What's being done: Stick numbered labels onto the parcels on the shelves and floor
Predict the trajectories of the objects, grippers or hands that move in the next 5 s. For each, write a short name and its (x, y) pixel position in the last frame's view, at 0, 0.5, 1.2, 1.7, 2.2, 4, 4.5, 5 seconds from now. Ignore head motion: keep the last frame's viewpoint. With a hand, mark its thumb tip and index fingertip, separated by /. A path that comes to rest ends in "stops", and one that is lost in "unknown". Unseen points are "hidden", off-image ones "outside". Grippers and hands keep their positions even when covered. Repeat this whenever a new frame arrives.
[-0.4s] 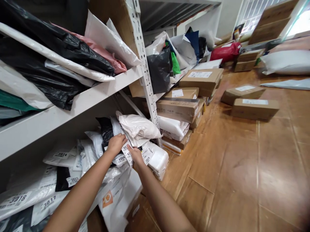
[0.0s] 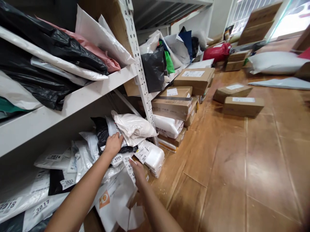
strip of numbered labels: (130, 169) (138, 158) (133, 159) (137, 156) (145, 142) (136, 147) (141, 152) (158, 130)
plump white mailer bag: (135, 126) (135, 126) (135, 126) (135, 126) (135, 126) hidden hidden (142, 119)
left hand: (123, 140)/(121, 139) (124, 143)/(127, 145) (131, 141)/(126, 142) (129, 142)/(126, 141) (129, 137)/(131, 131) unknown
right hand: (130, 159)/(131, 165) (138, 153)/(136, 149) (130, 144)/(130, 147) (133, 153)/(133, 154) (143, 136)/(143, 138) (133, 139)/(135, 142) (147, 152)/(146, 152) (162, 128)/(157, 131)

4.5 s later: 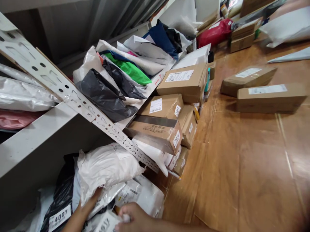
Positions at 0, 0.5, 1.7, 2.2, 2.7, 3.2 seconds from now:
strip of numbered labels: (108, 223) (126, 186) (104, 231) outside outside outside
plump white mailer bag: hidden (107, 166) (107, 166) (110, 165) (100, 175) (88, 202)
right hand: (115, 224)/(118, 217) (130, 184)/(128, 184) (105, 212)/(104, 216) (101, 183)/(98, 175) (103, 199)/(103, 180) outside

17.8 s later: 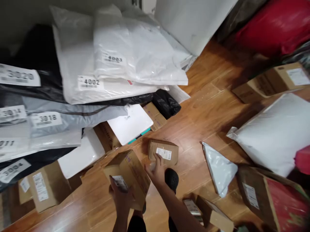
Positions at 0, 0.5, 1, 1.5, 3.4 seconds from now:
brown cardboard box with white label: (128, 179) (124, 178) (120, 163) (114, 157) hidden
white and teal box: (131, 124) (136, 123) (138, 119) (137, 121) (129, 126)
left hand: (130, 184)/(110, 177) (119, 179)/(105, 176) (126, 158)/(106, 164) (125, 151)/(108, 150) (157, 149)/(151, 149)
right hand: (147, 164)/(154, 153) (123, 140)/(135, 123) (130, 132)/(142, 116) (133, 132)/(144, 118) (170, 155)/(175, 158)

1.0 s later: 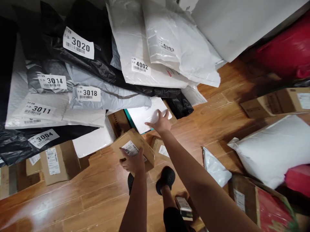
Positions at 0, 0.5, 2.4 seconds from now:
brown cardboard box with white label: (133, 151) (129, 144) hidden
white and teal box: (147, 114) (147, 116) (138, 119)
left hand: (139, 147)/(119, 150) (139, 140)/(123, 137) (162, 145)/(155, 145)
right hand: (146, 123)/(159, 110) (150, 124)/(161, 112) (174, 153)/(177, 157)

